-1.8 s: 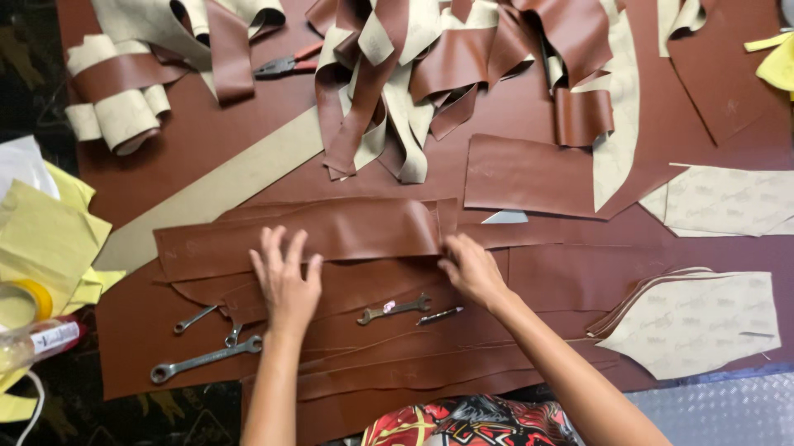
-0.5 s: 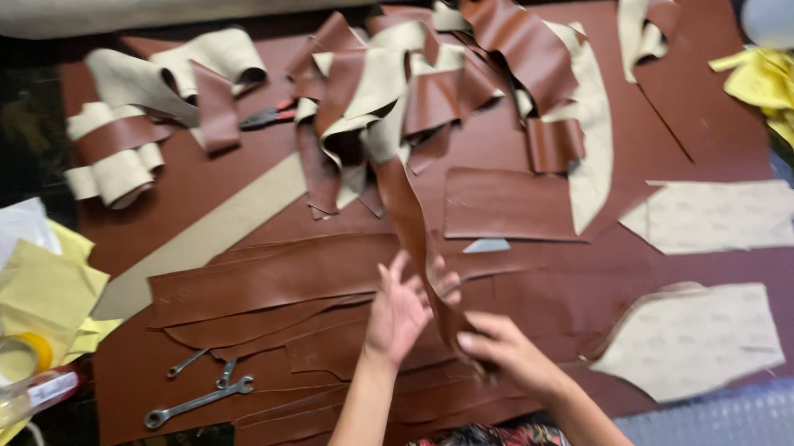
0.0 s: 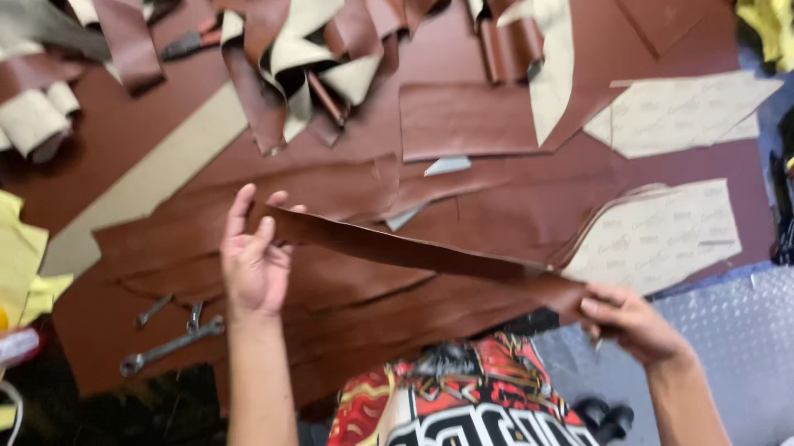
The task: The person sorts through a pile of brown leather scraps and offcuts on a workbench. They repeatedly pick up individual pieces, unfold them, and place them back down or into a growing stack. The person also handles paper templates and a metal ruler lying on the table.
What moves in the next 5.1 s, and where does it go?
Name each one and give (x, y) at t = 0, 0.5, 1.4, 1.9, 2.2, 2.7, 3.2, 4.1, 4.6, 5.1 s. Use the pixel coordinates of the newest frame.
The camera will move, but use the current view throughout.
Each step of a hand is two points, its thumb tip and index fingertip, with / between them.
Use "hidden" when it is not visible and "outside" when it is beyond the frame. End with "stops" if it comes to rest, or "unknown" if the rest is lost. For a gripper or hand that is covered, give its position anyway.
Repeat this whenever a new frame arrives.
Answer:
long brown leather strip: (422, 256) (383, 302) (357, 288) (363, 292) stops
wide brown leather panel: (223, 229) (223, 229) (223, 229) (256, 215) (286, 183) (107, 151) stops
brown leather panel with beige back: (229, 261) (229, 261) (229, 261) (229, 261) (229, 261) (150, 222) (157, 224) stops
long brown leather strip: (434, 190) (434, 190) (434, 190) (413, 202) (369, 212) (352, 210) (319, 217) (298, 242) (264, 207) (264, 207)
long brown leather strip: hidden hidden hidden hidden hidden hidden (256, 102) (256, 102) (282, 83) (298, 231)
left hand: (268, 217)/(250, 182) (228, 318)/(211, 300) (212, 318)/(197, 305) (312, 234)/(306, 204) (222, 206)/(231, 181) (266, 227)/(244, 194) (229, 199)/(213, 186) (176, 262)/(180, 250) (235, 229)/(229, 212) (287, 215)/(331, 191)
right hand: (585, 304)/(576, 309) (533, 270)/(535, 282) (499, 241)/(507, 238) (432, 194)/(438, 182) (432, 195)/(438, 189) (430, 198)/(435, 195) (471, 200)/(477, 204) (437, 199)/(452, 205) (304, 118)/(317, 107) (369, 292)/(368, 293)

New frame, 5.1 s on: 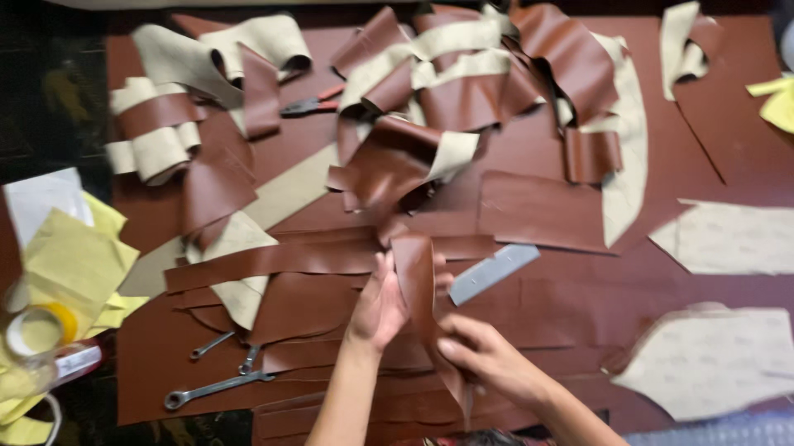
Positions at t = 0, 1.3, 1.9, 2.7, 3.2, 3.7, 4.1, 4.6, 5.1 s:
long brown leather strip: (416, 279) (476, 316) (387, 267) (346, 266) (372, 264) stops
long brown leather strip: (372, 74) (372, 74) (372, 74) (372, 74) (372, 74) (410, 145) (471, 325) (501, 379) (480, 350)
left hand: (377, 259)/(414, 242) (345, 289)/(333, 266) (187, 287)/(194, 274) (145, 312)/(152, 279) (375, 148)/(361, 117) (351, 215)/(369, 212) (433, 335)/(412, 295) (283, 306)/(225, 276) (251, 350)/(261, 347)
right hand: (441, 342)/(436, 344) (608, 364)/(597, 354) (550, 277)/(545, 268) (508, 248)/(493, 234) (475, 293)/(466, 278) (472, 312)/(468, 289) (454, 376)/(439, 349) (576, 352)/(568, 351) (554, 317)/(552, 314)

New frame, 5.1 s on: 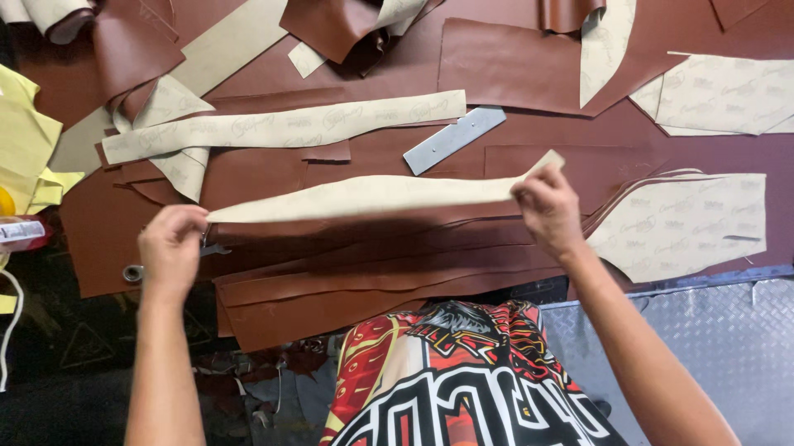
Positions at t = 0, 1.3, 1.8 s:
long brown leather strip: (372, 196) (395, 217) (272, 182)
left hand: (199, 226)/(208, 223) (454, 248)/(456, 206) (169, 98)/(238, 72)
right hand: (516, 197)/(513, 192) (513, 225)/(504, 209) (438, 242)/(434, 213)

